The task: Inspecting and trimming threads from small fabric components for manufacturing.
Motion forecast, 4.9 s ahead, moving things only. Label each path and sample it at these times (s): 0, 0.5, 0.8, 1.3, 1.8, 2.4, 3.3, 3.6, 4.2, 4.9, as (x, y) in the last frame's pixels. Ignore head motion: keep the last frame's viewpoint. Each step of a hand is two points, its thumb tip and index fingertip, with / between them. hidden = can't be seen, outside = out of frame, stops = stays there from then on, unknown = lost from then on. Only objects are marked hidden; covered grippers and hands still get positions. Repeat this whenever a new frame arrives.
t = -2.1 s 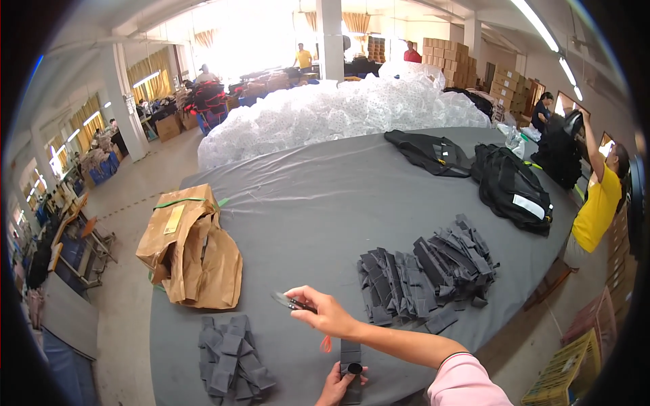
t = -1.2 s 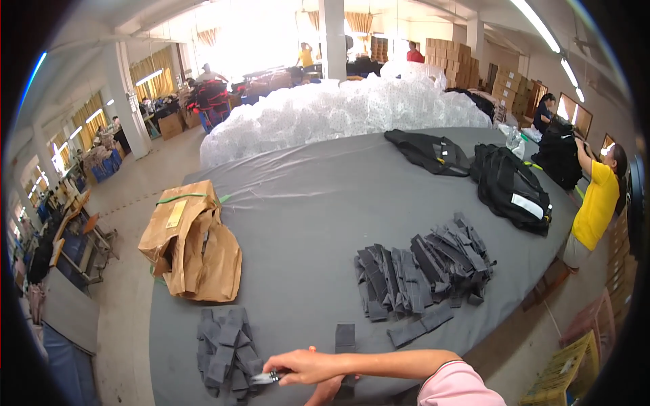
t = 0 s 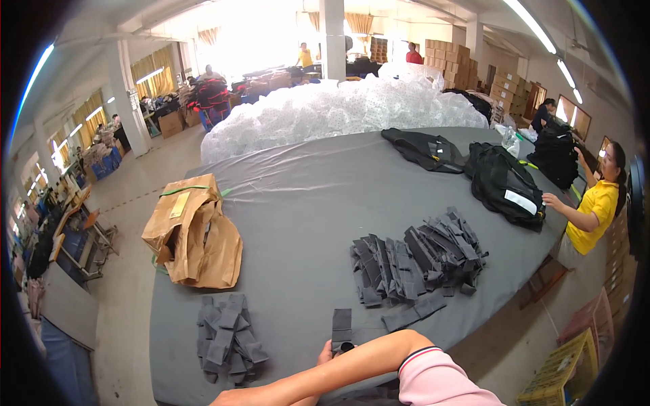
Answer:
thread snips with orange cord: hidden hidden hidden hidden hidden (356, 349) (344, 344) (345, 343) (354, 343) (348, 344)
right hand: outside outside outside (380, 312)/(368, 297) (337, 344)/(332, 346) (344, 353)/(340, 355) (351, 345)/(341, 335) (352, 344)/(341, 335) (355, 343)/(347, 336) (346, 345)/(340, 335)

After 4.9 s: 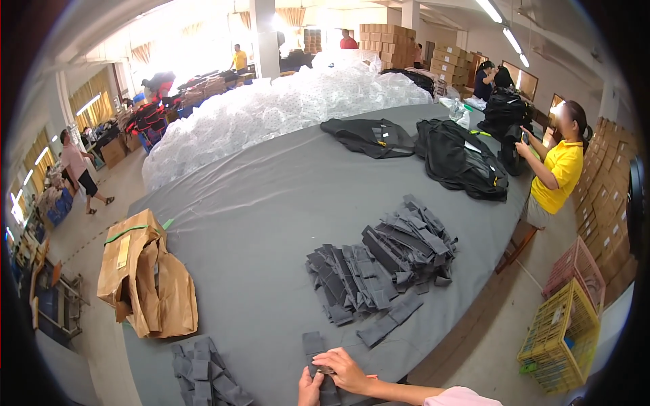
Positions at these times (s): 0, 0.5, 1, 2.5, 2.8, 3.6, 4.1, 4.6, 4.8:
dark gray fabric strip: (318, 365) (319, 366) (320, 363) (322, 355) (324, 351) (324, 357) (325, 350) stops

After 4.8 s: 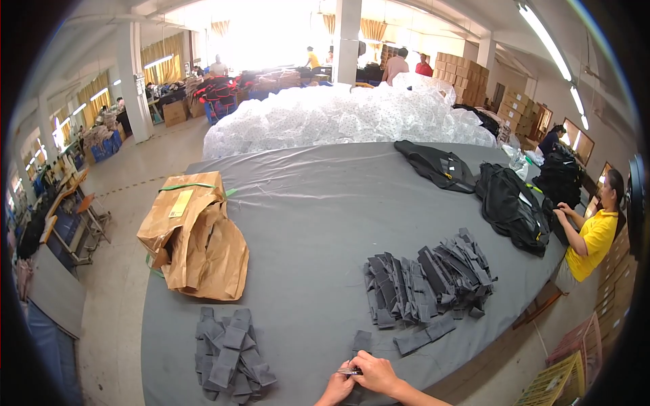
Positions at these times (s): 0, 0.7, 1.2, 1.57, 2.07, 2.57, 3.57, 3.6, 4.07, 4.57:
thread snips with orange cord: (351, 371) (353, 370) (357, 365) (356, 358) (355, 360) (363, 360) stops
dark gray fabric strip: (359, 352) (357, 354) (354, 366) stops

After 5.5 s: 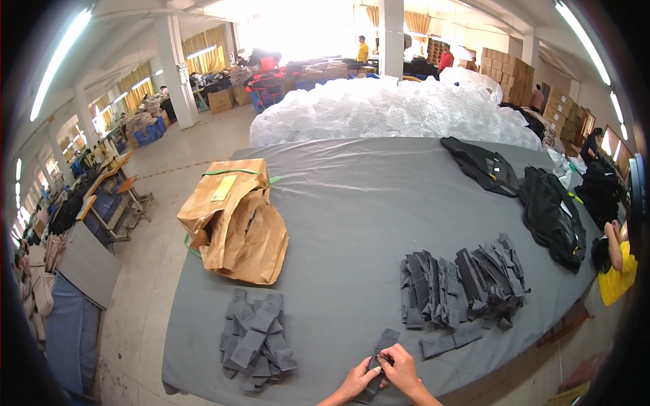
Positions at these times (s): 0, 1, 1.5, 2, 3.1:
thread snips with orange cord: (386, 357) (385, 360) (389, 365) (394, 359) (383, 370)
left hand: (379, 368)/(377, 359) (378, 368)/(379, 360) (373, 365)/(374, 357) (372, 360)/(371, 351) (362, 363)/(365, 361)
right hand: (380, 359)/(383, 355) (381, 360)/(384, 357) (383, 364)/(383, 358) (385, 357)/(381, 354) (388, 374)/(389, 365)

